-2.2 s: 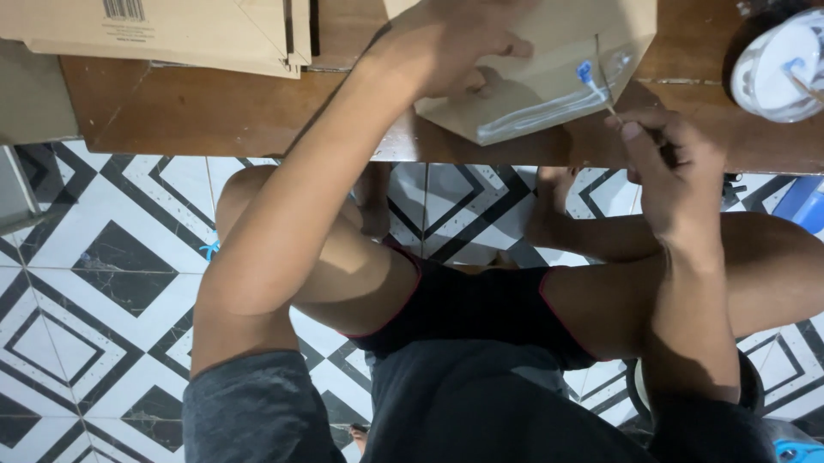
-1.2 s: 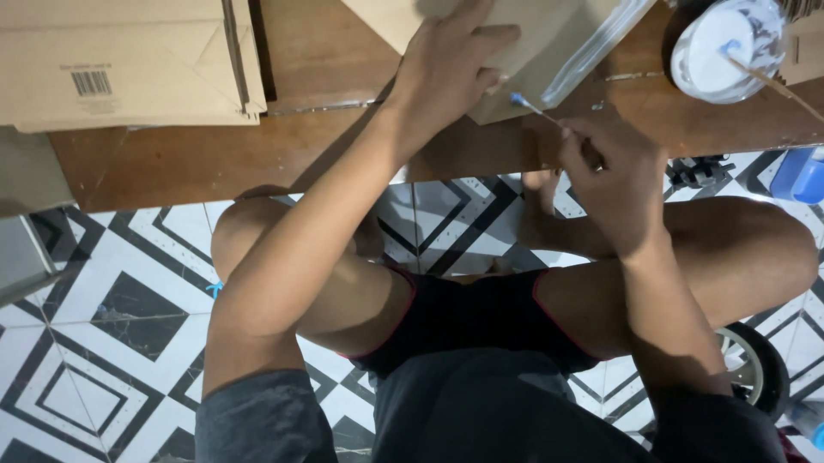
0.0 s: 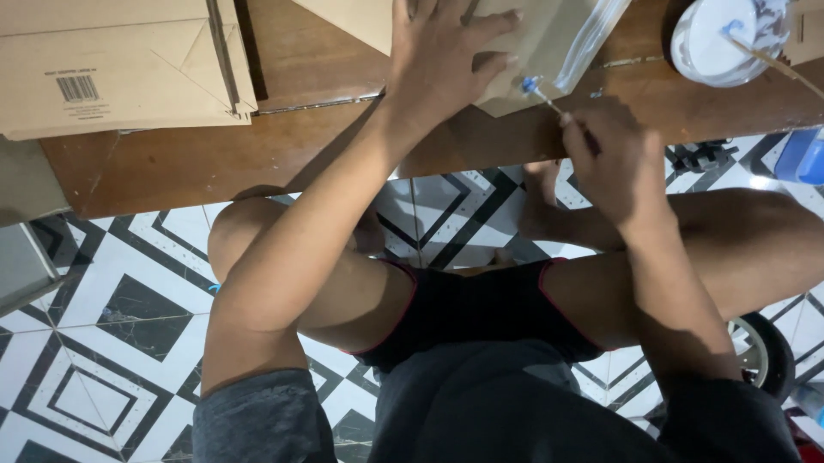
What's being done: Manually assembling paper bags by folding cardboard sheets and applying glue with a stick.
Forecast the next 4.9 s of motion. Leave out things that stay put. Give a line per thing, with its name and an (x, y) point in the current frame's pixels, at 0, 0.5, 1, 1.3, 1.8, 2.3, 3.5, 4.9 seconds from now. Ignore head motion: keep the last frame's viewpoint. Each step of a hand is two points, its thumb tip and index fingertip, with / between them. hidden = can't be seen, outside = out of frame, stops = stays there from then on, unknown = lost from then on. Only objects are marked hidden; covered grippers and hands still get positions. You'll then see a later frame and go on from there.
brown paper bag: (470, 23) (450, 14) (439, 11) (447, 12) (457, 19) (458, 23) (440, 20) (407, 25)
blue-tipped glue stick: (556, 111) (561, 121) (599, 101) (612, 76) (552, 119) (567, 98) (541, 128) (564, 124)
left hand: (514, 53)/(514, 12) (517, 53)/(522, 13) (509, 65)/(522, 23) (508, 73)/(514, 33) (513, 70)/(515, 26) (514, 73)/(514, 27) (505, 66)/(541, 39) (509, 57)/(544, 21)
right hand: (572, 126)/(570, 120) (580, 138)/(575, 131) (621, 117)/(619, 93) (630, 88)/(632, 74) (569, 128)/(566, 120) (581, 111)/(580, 105) (563, 133)/(555, 126) (569, 139)/(566, 130)

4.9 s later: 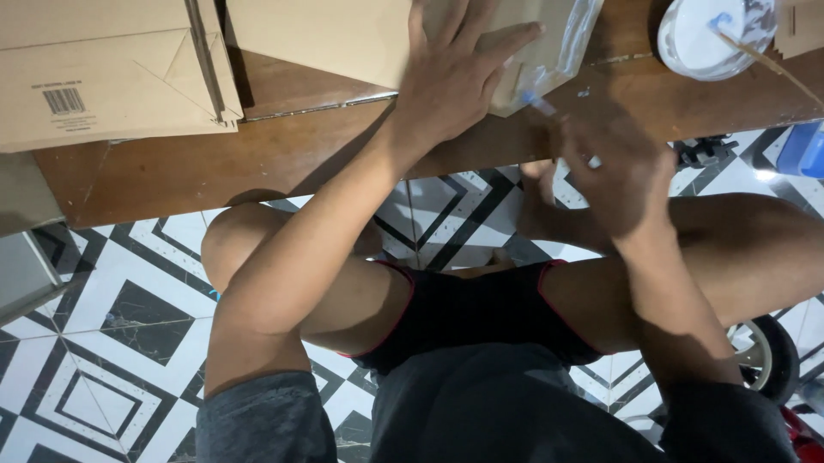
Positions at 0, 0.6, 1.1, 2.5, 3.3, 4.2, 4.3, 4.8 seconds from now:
brown paper bag: (399, 28) (399, 28) (398, 28) (397, 30) (401, 31) (400, 33) (398, 31) (419, 26)
blue-tipped glue stick: (558, 122) (553, 123) (577, 104) (549, 115) (567, 124) (575, 117) (569, 122) (578, 107)
left hand: (502, 56)/(535, 20) (501, 58)/(537, 22) (504, 61)/(536, 25) (499, 61)/(532, 27) (503, 62)/(541, 27) (506, 59)/(537, 30) (506, 57)/(538, 25) (490, 75)/(535, 46)
right hand: (563, 137)/(560, 128) (571, 135)/(564, 124) (594, 117)/(590, 100) (561, 130)/(555, 121) (582, 130)/(580, 121) (584, 130)/(582, 128) (587, 128)/(583, 130) (596, 118)/(592, 109)

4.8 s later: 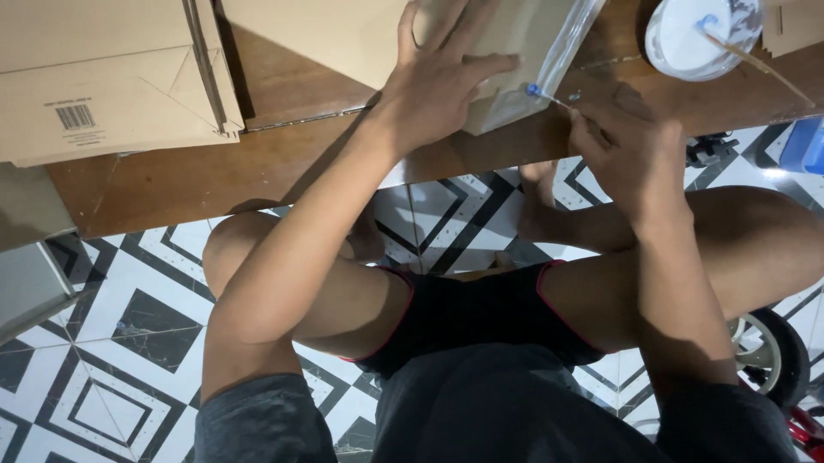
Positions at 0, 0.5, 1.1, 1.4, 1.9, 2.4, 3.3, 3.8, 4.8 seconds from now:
brown paper bag: (406, 32) (428, 49) (417, 66) (408, 74) (407, 77) (410, 79) stops
blue-tipped glue stick: (564, 105) (578, 97) (570, 94) (541, 124) (551, 109) (505, 155) (554, 108) (534, 143) (549, 120)
left hand: (477, 78)/(520, 47) (422, 117)/(447, 115) (450, 94)/(491, 57) (419, 118)/(474, 82) (412, 96)/(467, 89) (442, 118)/(471, 89) (446, 99)/(469, 81) (457, 112)/(467, 85) (455, 113)/(472, 89)
right hand: (583, 115)/(578, 106) (598, 112)/(596, 94) (589, 105)/(583, 85) (560, 135)/(553, 120) (571, 119)/(568, 97) (524, 163)/(515, 153) (574, 118)/(572, 98) (552, 152)/(543, 138) (566, 132)/(563, 122)

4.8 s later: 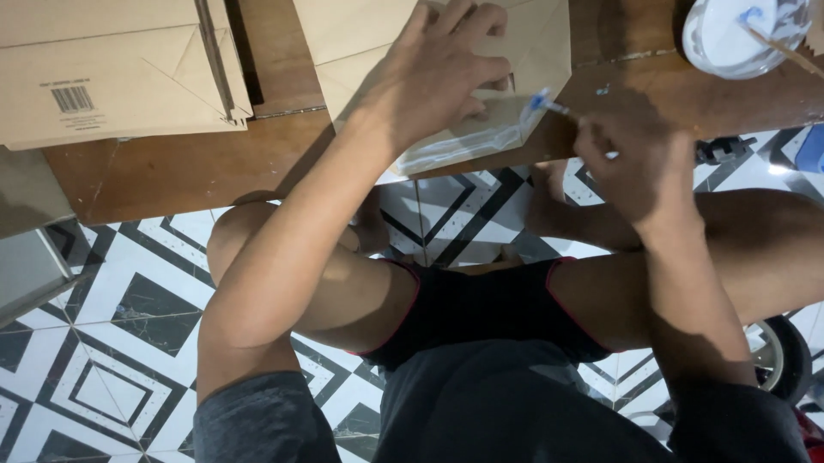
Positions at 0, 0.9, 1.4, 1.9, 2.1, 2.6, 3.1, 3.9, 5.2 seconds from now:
blue-tipped glue stick: (572, 116) (559, 110) (558, 111) (579, 105) (568, 125) (594, 94) (568, 127) (576, 119) (577, 104)
right hand: (588, 129)/(586, 118) (576, 121)/(566, 102) (576, 121)/(566, 104) (589, 124)/(584, 115) (590, 133)/(583, 128) (610, 109)/(609, 104) (588, 131)/(579, 122) (584, 135)/(580, 122) (594, 124)/(586, 113)

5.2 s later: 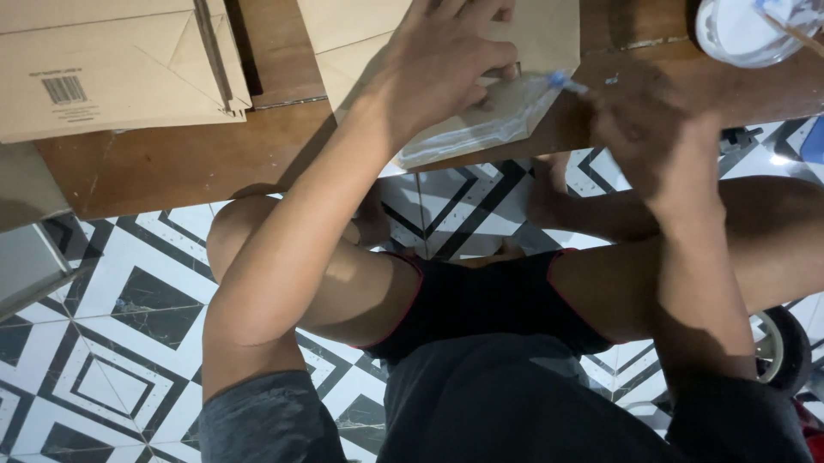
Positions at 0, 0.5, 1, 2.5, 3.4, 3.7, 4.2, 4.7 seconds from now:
brown paper bag: (440, 59) (443, 61) (443, 61) (438, 58) (467, 53) (461, 33) (469, 28) (468, 28)
blue-tipped glue stick: (588, 94) (584, 101) (584, 111) (785, 42) (752, 78) stops
left hand: (483, 94)/(505, 73) (478, 93)/(506, 72) (482, 91)/(508, 66) (471, 72)/(504, 69) (427, 55)/(446, 23) (410, 45)/(432, 20) (402, 76)/outside (396, 91)/(436, 5)
right hand: (604, 115)/(596, 103) (604, 109)/(603, 108) (608, 118)/(598, 105) (791, 56)/(802, 27) (452, 199)/(457, 177) (407, 139)/(415, 91) (439, 2)/outside (420, 12)/outside

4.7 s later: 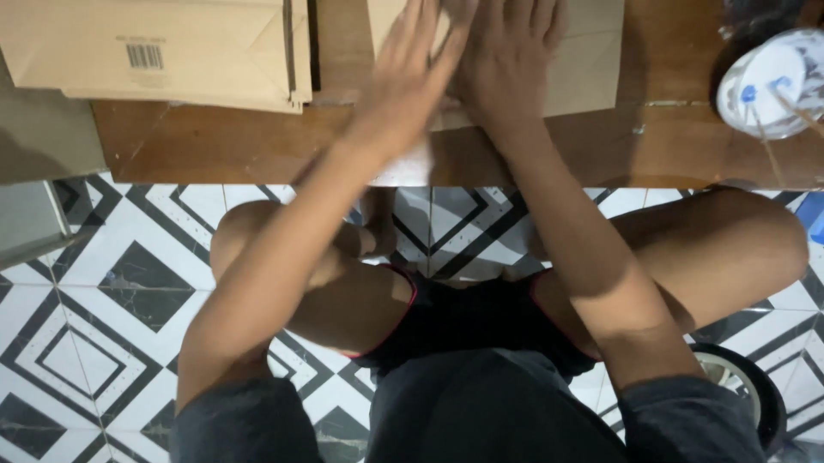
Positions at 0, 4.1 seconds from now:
left hand: (420, 103)/(472, 28) (543, 89)/(564, 43)
right hand: (454, 32)/outside (596, 38)/(598, 33)

